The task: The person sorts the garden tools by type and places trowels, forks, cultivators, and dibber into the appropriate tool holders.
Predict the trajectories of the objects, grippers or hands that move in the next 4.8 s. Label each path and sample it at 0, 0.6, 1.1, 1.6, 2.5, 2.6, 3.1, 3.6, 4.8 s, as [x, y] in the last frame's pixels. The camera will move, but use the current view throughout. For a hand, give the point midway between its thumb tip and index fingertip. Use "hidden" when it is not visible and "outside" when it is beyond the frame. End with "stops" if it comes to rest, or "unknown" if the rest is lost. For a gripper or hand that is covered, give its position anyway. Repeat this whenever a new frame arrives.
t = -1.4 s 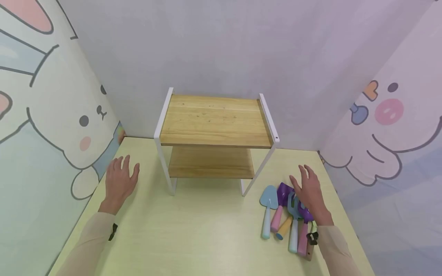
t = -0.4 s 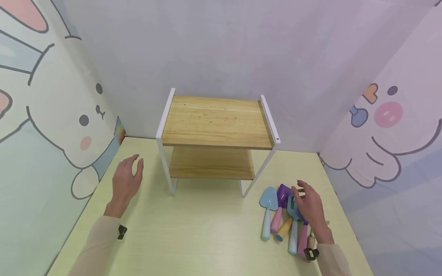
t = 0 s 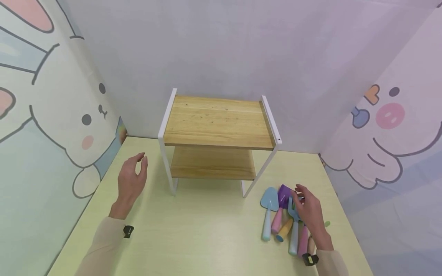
light blue trowel: [269, 211] [269, 211] [269, 211] [269, 211] [267, 211] [267, 211] [267, 210] [269, 207] [280, 197]
left hand: [141, 158] [146, 156] [154, 157] [159, 159] [163, 160] stops
right hand: [297, 191] [290, 198] [282, 204] [273, 211] [267, 222] [267, 222] [269, 221] [272, 218] [283, 210]

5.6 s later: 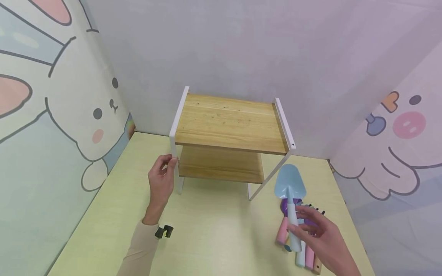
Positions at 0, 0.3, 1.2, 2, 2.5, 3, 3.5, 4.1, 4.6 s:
light blue trowel: [291, 203] [287, 197] [273, 169] [258, 146] [247, 133] [235, 124] [225, 119] [212, 115] [206, 116]
right hand: [295, 220] [290, 214] [277, 187] [263, 162] [251, 147] [237, 136] [226, 129] [211, 123] [202, 124]

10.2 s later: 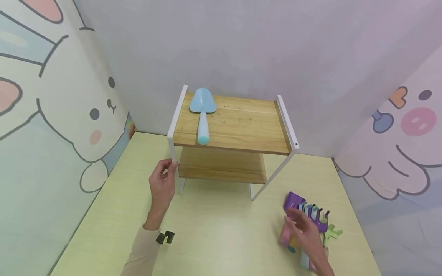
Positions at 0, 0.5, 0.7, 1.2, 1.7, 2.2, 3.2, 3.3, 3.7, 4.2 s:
right hand: [290, 217] [290, 223] [290, 226] [289, 226] [285, 225] [284, 223] [291, 226] stops

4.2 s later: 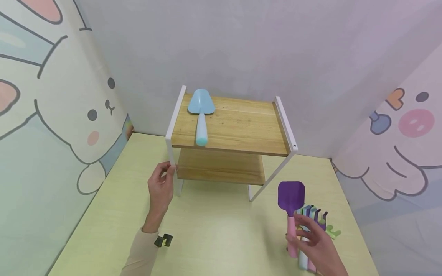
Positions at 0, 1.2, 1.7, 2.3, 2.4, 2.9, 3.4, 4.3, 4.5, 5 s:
purple shovel with pink handle: [291, 217] [281, 194] [276, 179] [270, 161] [269, 157] [259, 143] [250, 130] [238, 123] [236, 121] [231, 118]
right hand: [293, 230] [284, 210] [280, 197] [276, 179] [274, 175] [263, 158] [253, 143] [239, 129] [236, 127] [232, 124]

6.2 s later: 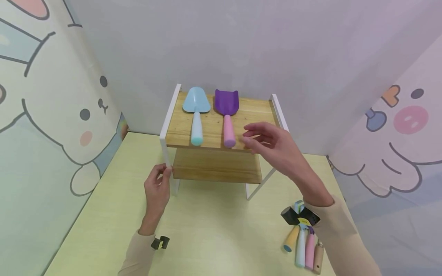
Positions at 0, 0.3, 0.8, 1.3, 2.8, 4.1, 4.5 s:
right hand: [245, 136] [251, 144] [261, 162] [266, 176] [283, 204] [298, 228] [302, 234]

